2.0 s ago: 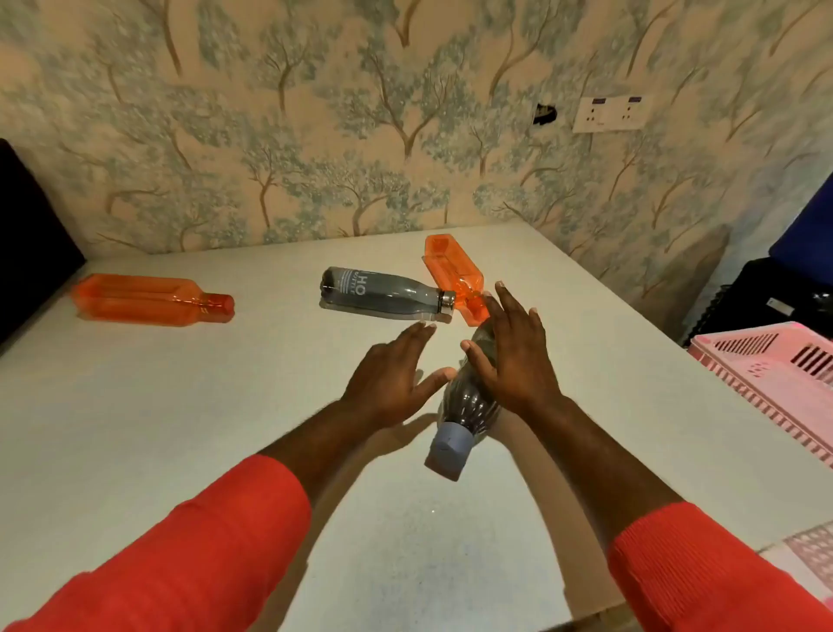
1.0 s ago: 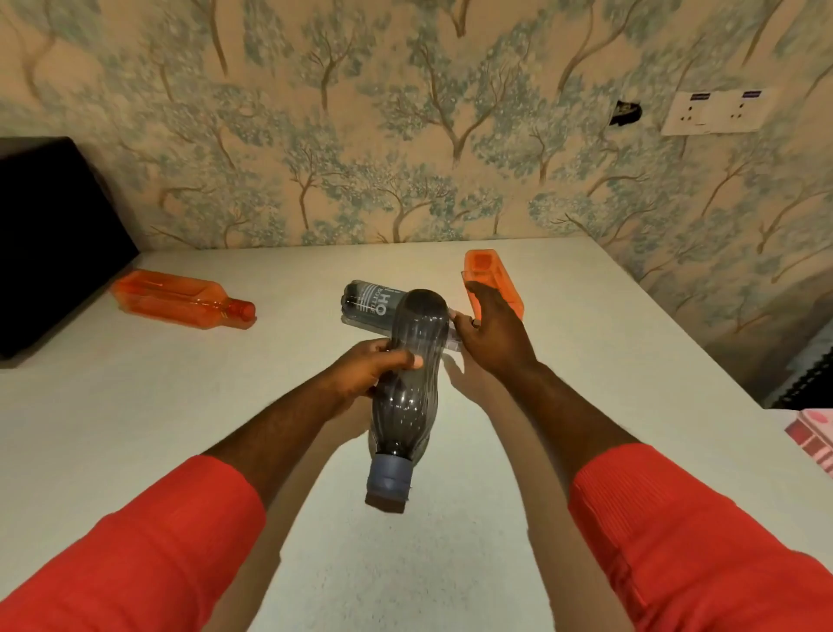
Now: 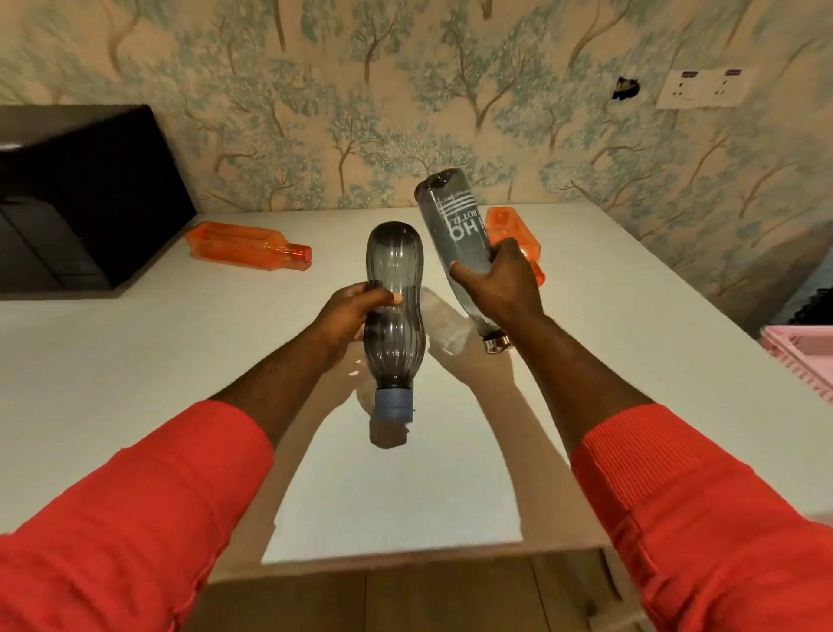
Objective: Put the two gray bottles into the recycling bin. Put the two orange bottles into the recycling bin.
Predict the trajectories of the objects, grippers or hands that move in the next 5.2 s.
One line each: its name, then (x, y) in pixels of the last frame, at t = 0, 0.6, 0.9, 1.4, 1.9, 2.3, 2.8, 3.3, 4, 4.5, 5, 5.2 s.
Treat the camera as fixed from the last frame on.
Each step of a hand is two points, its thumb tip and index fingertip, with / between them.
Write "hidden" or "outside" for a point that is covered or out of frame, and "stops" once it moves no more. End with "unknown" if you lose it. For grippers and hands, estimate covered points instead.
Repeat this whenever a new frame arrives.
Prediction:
gray ribbed bottle with blue-gray cap: (394, 313) outside outside hidden hidden hidden outside outside outside outside stops
gray H2O bottle with steel cap: (463, 254) outside outside hidden hidden hidden outside outside outside outside outside hidden
left hand: (396, 300)/(398, 297) outside/(320, 564) outside unknown
right hand: (452, 265)/(484, 254) outside/(558, 541) outside unknown

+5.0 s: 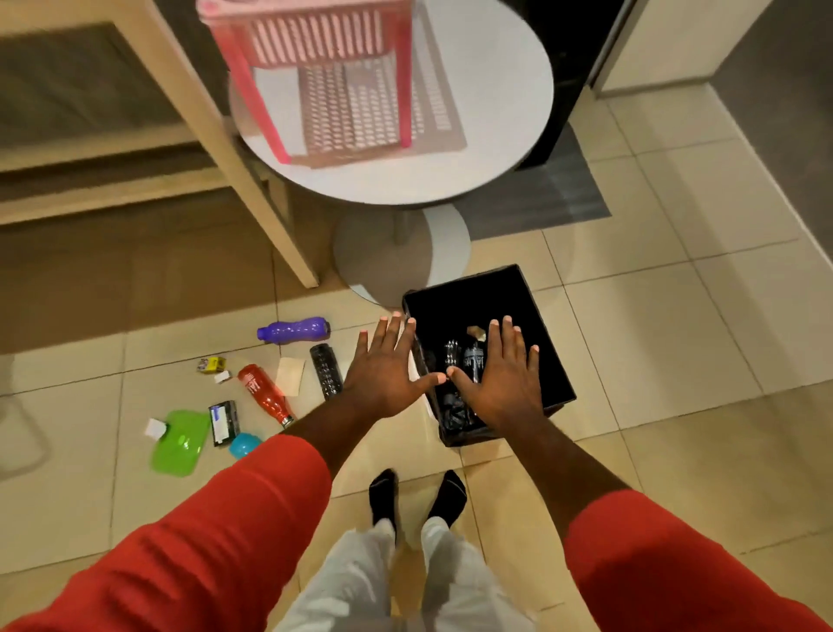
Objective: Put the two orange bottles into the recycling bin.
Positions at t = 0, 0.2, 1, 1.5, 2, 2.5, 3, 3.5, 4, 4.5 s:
left hand: (442, 370)/(409, 316) (393, 374)/(356, 309) outside outside outside outside outside outside outside outside
right hand: (454, 364)/(498, 321) (415, 370)/(463, 311) outside outside outside outside outside outside outside outside

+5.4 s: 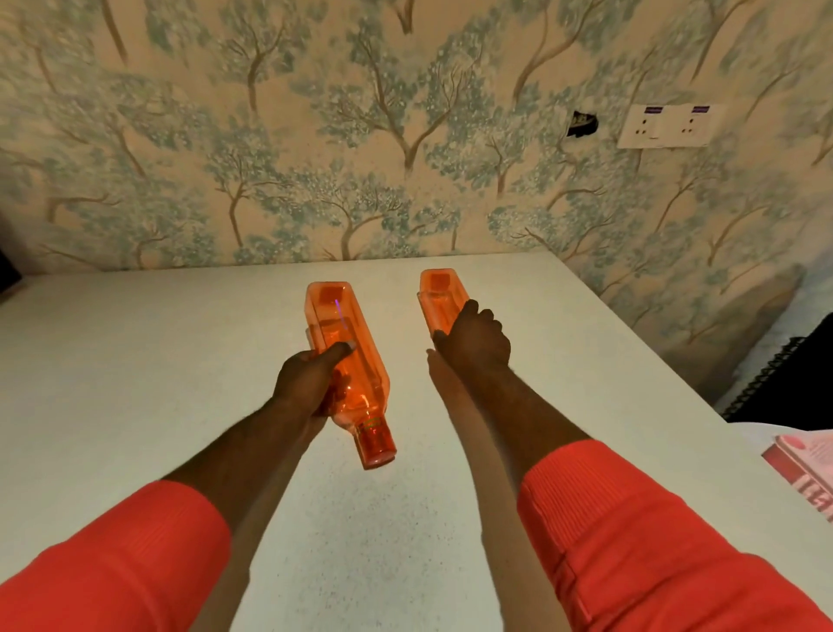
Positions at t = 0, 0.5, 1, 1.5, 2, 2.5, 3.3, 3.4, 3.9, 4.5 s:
orange square bottle: (349, 365) (349, 371) outside hidden hidden hidden hidden hidden outside outside
orange square bottle: (449, 315) (451, 338) outside hidden hidden hidden hidden hidden outside outside
left hand: (352, 348)/(346, 357) (345, 379)/(338, 368) outside unknown
right hand: (437, 333)/(469, 316) (448, 364)/(488, 336) unknown

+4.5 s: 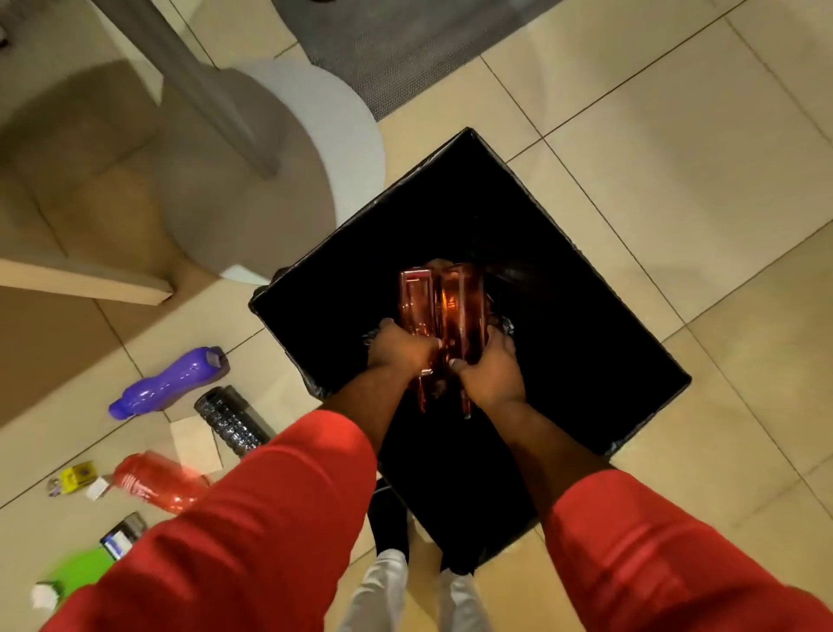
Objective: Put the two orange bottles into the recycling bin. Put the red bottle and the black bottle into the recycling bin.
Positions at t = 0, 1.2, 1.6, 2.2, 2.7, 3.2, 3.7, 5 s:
black textured bottle: (234, 421) (234, 421) (234, 421) (234, 421) (234, 421) (234, 421) (239, 420) outside

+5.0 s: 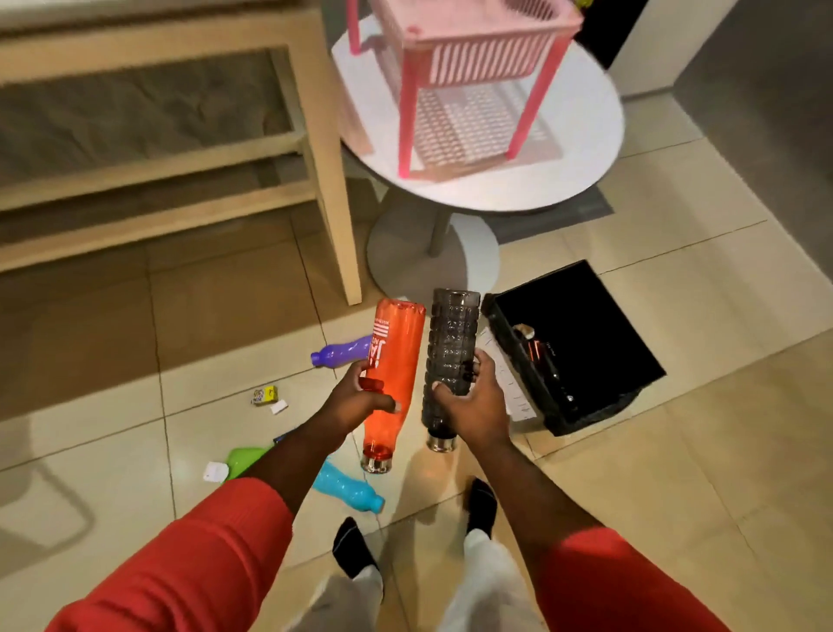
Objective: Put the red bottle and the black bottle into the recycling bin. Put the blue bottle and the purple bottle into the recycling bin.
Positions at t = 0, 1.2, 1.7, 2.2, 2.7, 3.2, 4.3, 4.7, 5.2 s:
red bottle with steel cap: (391, 378) (583, 315) (544, 343) (532, 345) stops
black textured bottle: (449, 367) (598, 327) (550, 359) (530, 356) (530, 356) hidden hidden hidden hidden
left hand: (404, 407)/(384, 363) (592, 319)/(565, 311) (556, 348)/(528, 337) (588, 351)/(558, 315) (611, 379)/(562, 329) (515, 430)/(452, 371) (357, 418)/(294, 422) (349, 428)/(305, 441) (351, 468)/(314, 477)
right hand: (437, 386)/(469, 349) (605, 324)/(623, 306) (562, 358)/(581, 346) (586, 353)/(608, 335) (623, 372)/(644, 335) (532, 411)/(557, 353) (350, 391)/(340, 342) (346, 394)/(339, 363) (350, 429)/(339, 403)

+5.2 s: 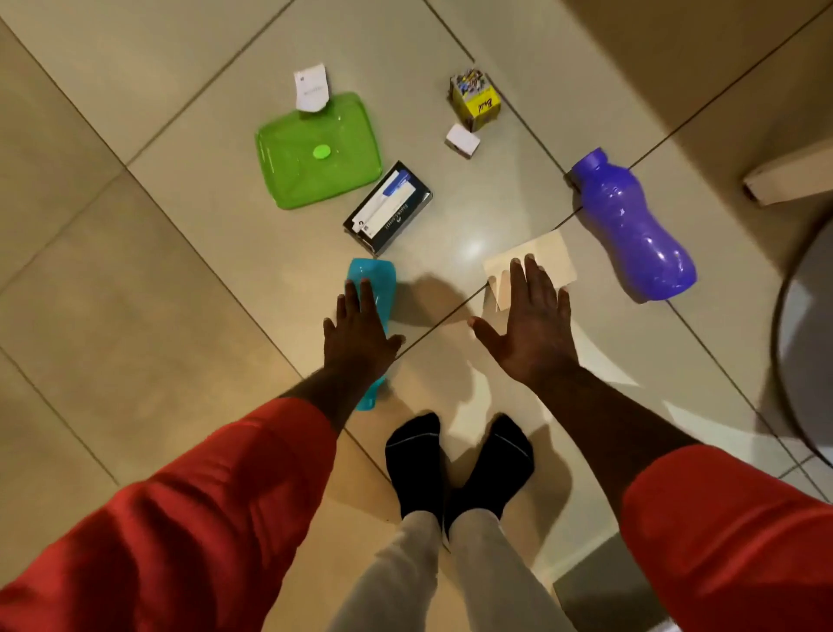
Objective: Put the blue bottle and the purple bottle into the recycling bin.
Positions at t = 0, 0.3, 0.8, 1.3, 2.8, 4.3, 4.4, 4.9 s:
blue plastic bottle: (372, 319) (365, 322) (470, 277) (516, 251) hidden outside outside outside
purple plastic bottle: (634, 225) (634, 225) (634, 225) (626, 229) hidden outside outside outside
left hand: (401, 340)/(360, 278) (387, 328)/(329, 283) (500, 280)/(466, 246) (541, 255)/(511, 223) unknown
right hand: (474, 317)/(519, 265) (482, 323)/(525, 272) (578, 271)/(629, 229) (614, 256)/(660, 217) unknown

